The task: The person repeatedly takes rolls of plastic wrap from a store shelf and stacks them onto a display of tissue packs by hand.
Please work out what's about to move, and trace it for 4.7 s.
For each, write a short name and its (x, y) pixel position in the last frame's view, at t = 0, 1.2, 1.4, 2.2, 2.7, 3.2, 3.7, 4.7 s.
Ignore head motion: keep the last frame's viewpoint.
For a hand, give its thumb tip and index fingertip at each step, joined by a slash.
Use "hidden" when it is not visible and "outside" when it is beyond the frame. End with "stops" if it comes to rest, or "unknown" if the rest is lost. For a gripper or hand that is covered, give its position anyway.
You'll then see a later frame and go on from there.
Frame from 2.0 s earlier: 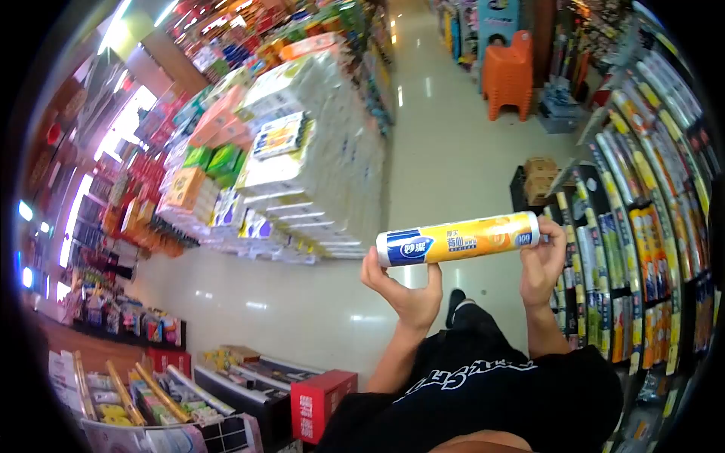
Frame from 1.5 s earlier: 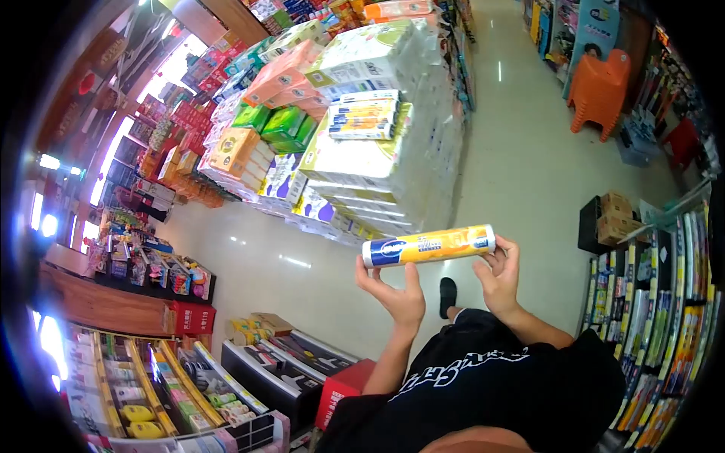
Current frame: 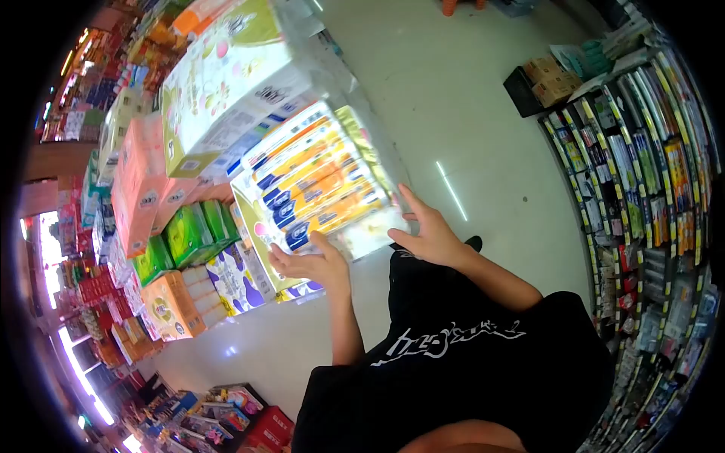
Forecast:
yellow and blue plastic wrap roll: hidden hidden hidden hidden hidden hidden (694, 299) (461, 334)
left hand: (313, 234)/(272, 246) (643, 246)/(649, 234) (671, 249)/(676, 239) (708, 223)/(710, 217) (712, 230)/(713, 228) (703, 241)/(711, 234) (665, 297)/(670, 307) (412, 334)/(394, 339)
right hand: (392, 235)/(403, 186) (663, 275)/(666, 278) (680, 273)/(684, 279) (702, 240)/(705, 241) (703, 246)/(704, 248) (704, 254)/(709, 250) (682, 290)/(695, 262) (479, 278)/(475, 239)

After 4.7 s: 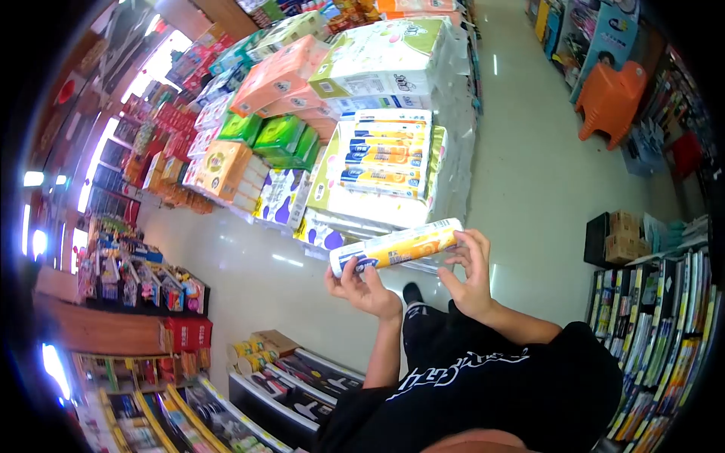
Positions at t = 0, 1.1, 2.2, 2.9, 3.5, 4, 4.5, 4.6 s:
yellow and blue plastic wrap roll: (397, 247) (388, 113) stops
left hand: (367, 268)/(352, 258) (363, 118)/(356, 104) (580, 367)/(601, 357) (622, 406)/(634, 395) unknown
right hand: (443, 271)/(458, 232) (414, 111)/(419, 100) (590, 380)/(595, 378) (627, 438)/(630, 444) unknown

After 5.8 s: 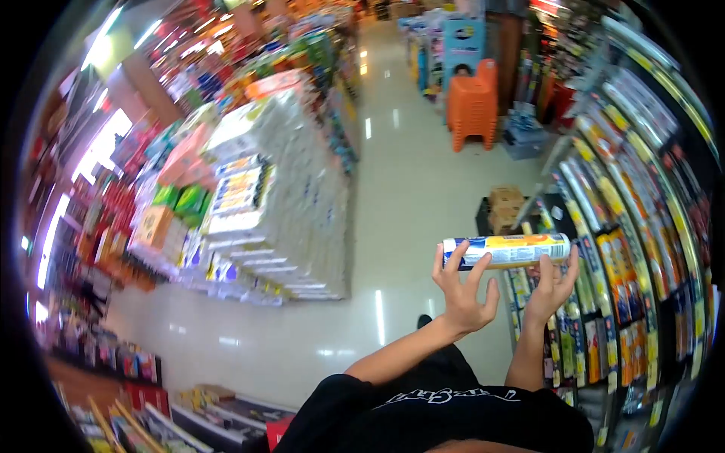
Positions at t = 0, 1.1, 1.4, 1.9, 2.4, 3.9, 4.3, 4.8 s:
yellow and blue plastic wrap roll: (505, 250) (227, 203) (227, 186) (236, 176) stops
left hand: (489, 281)/(487, 255) (209, 213)/(202, 213) (208, 189)/(205, 189) (214, 179)/(212, 178) (222, 169)/(220, 167) (632, 318)/(640, 303) (677, 325)/(683, 309) (681, 320)/(687, 309)
right hand: (547, 259)/(573, 248) (248, 204)/(259, 189) (239, 184)/(252, 175) (241, 177)/(255, 168) (266, 184)/(287, 174) (620, 372)/(626, 389) (669, 356)/(672, 370) (679, 349)/(684, 350)

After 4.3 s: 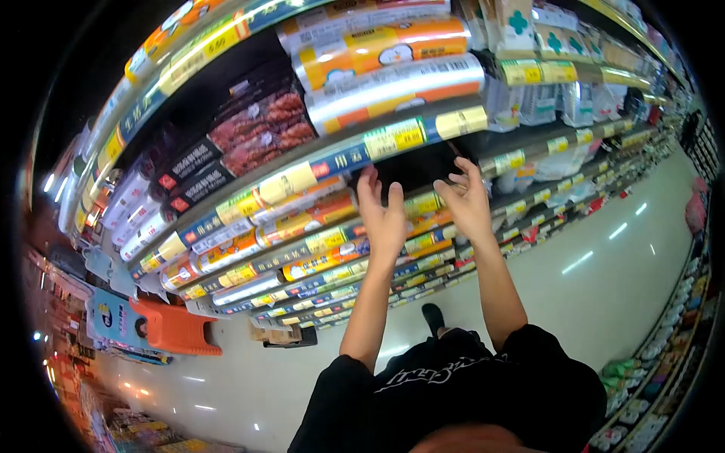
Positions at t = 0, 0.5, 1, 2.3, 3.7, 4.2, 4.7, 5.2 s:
left hand: (395, 184)/(373, 166) (388, 140)/(375, 128) (389, 148)/(377, 137) outside unknown
right hand: (438, 184)/(457, 162) (425, 131)/(427, 117) (428, 129)/(433, 116) outside outside outside outside outside

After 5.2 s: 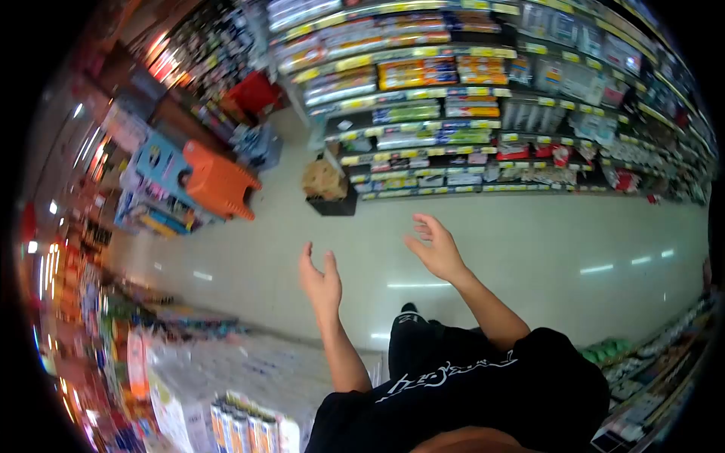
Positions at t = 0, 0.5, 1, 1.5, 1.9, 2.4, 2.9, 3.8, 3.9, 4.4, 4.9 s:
yellow and blue plastic wrap roll: hidden (474, 23) (474, 23) (473, 26) (473, 28) (473, 31) (419, 84) (258, 407) (259, 422) outside (254, 446)
left hand: (329, 254)/(308, 244) (419, 130)/(402, 122) (464, 54)/(453, 48) (471, 24)/(466, 18) (466, 25)/(463, 20) (468, 39)/(459, 23) (413, 111)/(391, 95) (284, 438)/outside (287, 451)/outside outside outside
right hand: (407, 242)/(415, 217) (469, 131)/(480, 119) (494, 62)/(508, 53) (483, 31)/(484, 24) (489, 44)/(489, 37) (493, 29)/(495, 26) (438, 69)/(435, 57) (267, 356)/(248, 344) (264, 376)/(247, 366) (265, 430)/(254, 421) (261, 440)/(247, 417)

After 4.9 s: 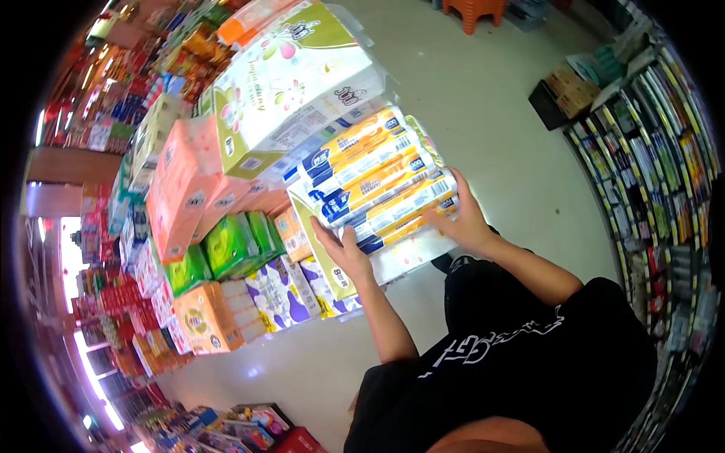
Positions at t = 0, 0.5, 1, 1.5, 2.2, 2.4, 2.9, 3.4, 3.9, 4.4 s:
left hand: (346, 228)/(315, 216) (338, 230)/(330, 208) (531, 203)/(500, 187) (658, 226)/(660, 214) unknown
right hand: (432, 212)/(449, 170) (423, 219)/(444, 172) (580, 226)/(586, 188) (676, 243)/(681, 236) unknown

